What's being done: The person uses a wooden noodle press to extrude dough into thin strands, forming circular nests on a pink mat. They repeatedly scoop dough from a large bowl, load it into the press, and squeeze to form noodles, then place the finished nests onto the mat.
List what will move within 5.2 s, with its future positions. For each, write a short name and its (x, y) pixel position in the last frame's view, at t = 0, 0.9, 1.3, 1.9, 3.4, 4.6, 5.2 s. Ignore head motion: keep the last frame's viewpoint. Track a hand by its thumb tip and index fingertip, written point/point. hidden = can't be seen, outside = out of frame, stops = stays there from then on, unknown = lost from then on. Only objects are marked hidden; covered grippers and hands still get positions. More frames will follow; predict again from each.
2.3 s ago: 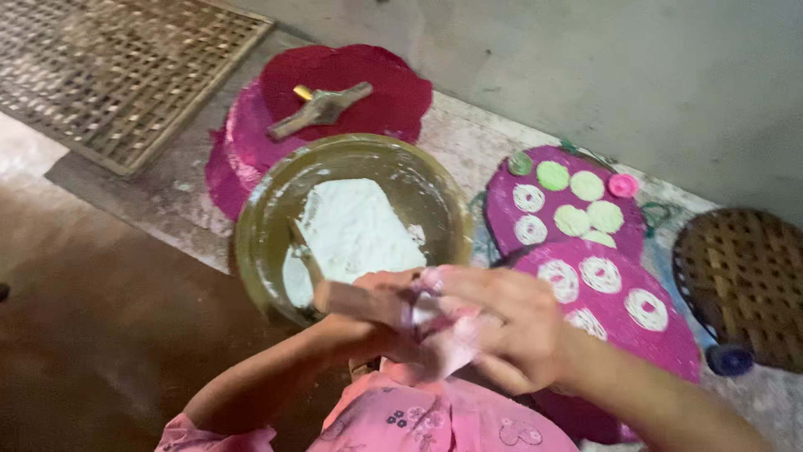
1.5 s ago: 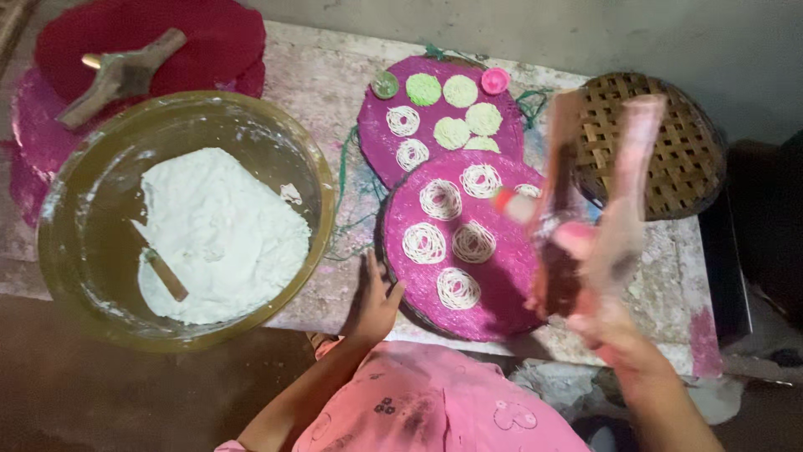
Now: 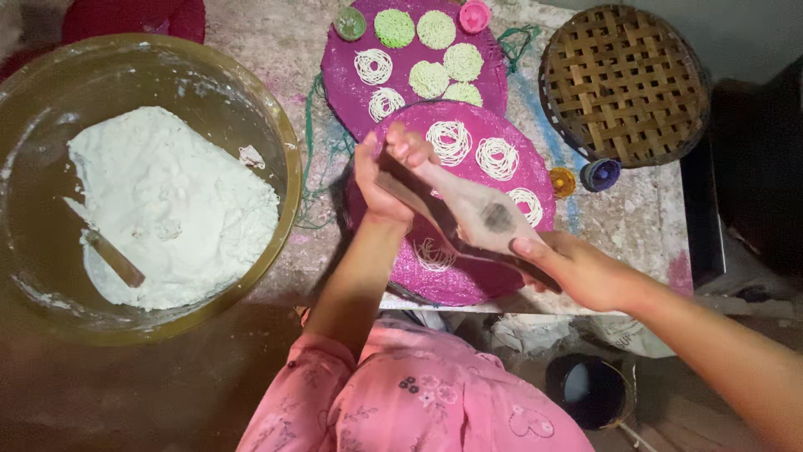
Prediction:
pale wooden noodle press: (477, 223) (500, 211) (582, 217) (571, 219) (688, 230) (639, 233) (639, 233)
round tray with pink mat and white noodle nests: (454, 203) (454, 203) (454, 203) (454, 203) (454, 203) (491, 82) (427, 55)
left hand: (366, 137)/(387, 147) (413, 184)/(438, 213) (411, 189)/(430, 167) (429, 133)/(451, 156) (429, 229)/(432, 191) (365, 92)/(364, 68) (341, 57)/(337, 31)
right hand: (519, 244)/(531, 283) (519, 227)/(518, 251) (570, 252)/(537, 288) (567, 247)/(566, 299) (624, 276)/(586, 283) (585, 144)/(582, 127) (503, 68)/(495, 61)

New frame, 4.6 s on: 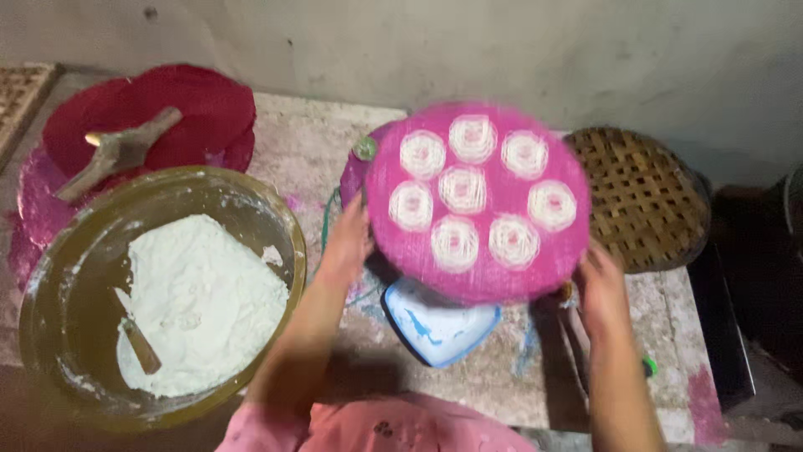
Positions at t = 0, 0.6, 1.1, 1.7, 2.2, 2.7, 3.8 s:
round tray with pink mat and white noodle nests: (477, 201) (426, 175) stops
small green plastic cup: (365, 148) hidden hidden hidden hidden (369, 125) (368, 129)
small purple plastic cup: hidden (506, 277) (506, 277) (518, 278) (394, 226) (401, 220) (401, 220)
round woven bamboo tray: (634, 198) (634, 198) (634, 198) (634, 198) (634, 198) (634, 198) (616, 194)
left hand: (369, 206)/(372, 186) (354, 177)/(353, 156) (354, 203)/(343, 189) (372, 305)/(372, 280) (321, 324)/(328, 308) (280, 321)/(285, 311) (270, 310)/(276, 301)
right hand: (576, 252)/(573, 235) (495, 184)/(489, 177) (515, 231)/(519, 220) (510, 284)/(526, 260) (396, 241)/(398, 199) (364, 136)/(366, 99) (543, 224)/(560, 204)

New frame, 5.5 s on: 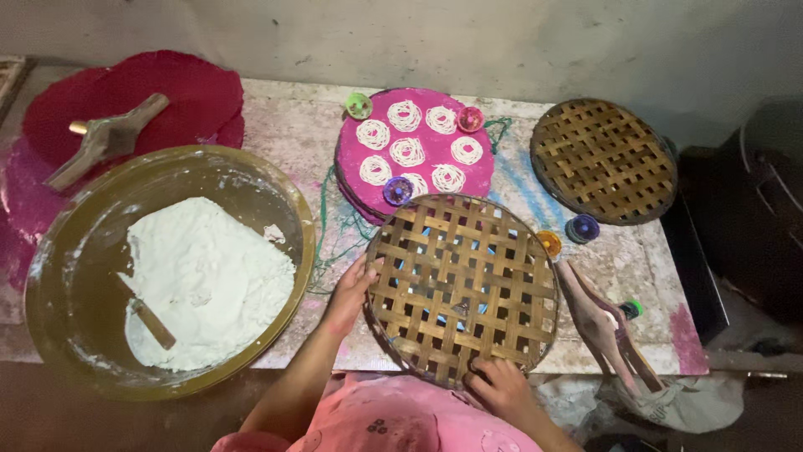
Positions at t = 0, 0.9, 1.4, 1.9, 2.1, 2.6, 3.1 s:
round dark pink mesh mat: (136, 107) (136, 107) (117, 108) (252, 104) (335, 102) (452, 294) (457, 283)
left hand: (375, 267)/(377, 248) (20, 174)/(30, 176) (44, 108)/(47, 121) unknown

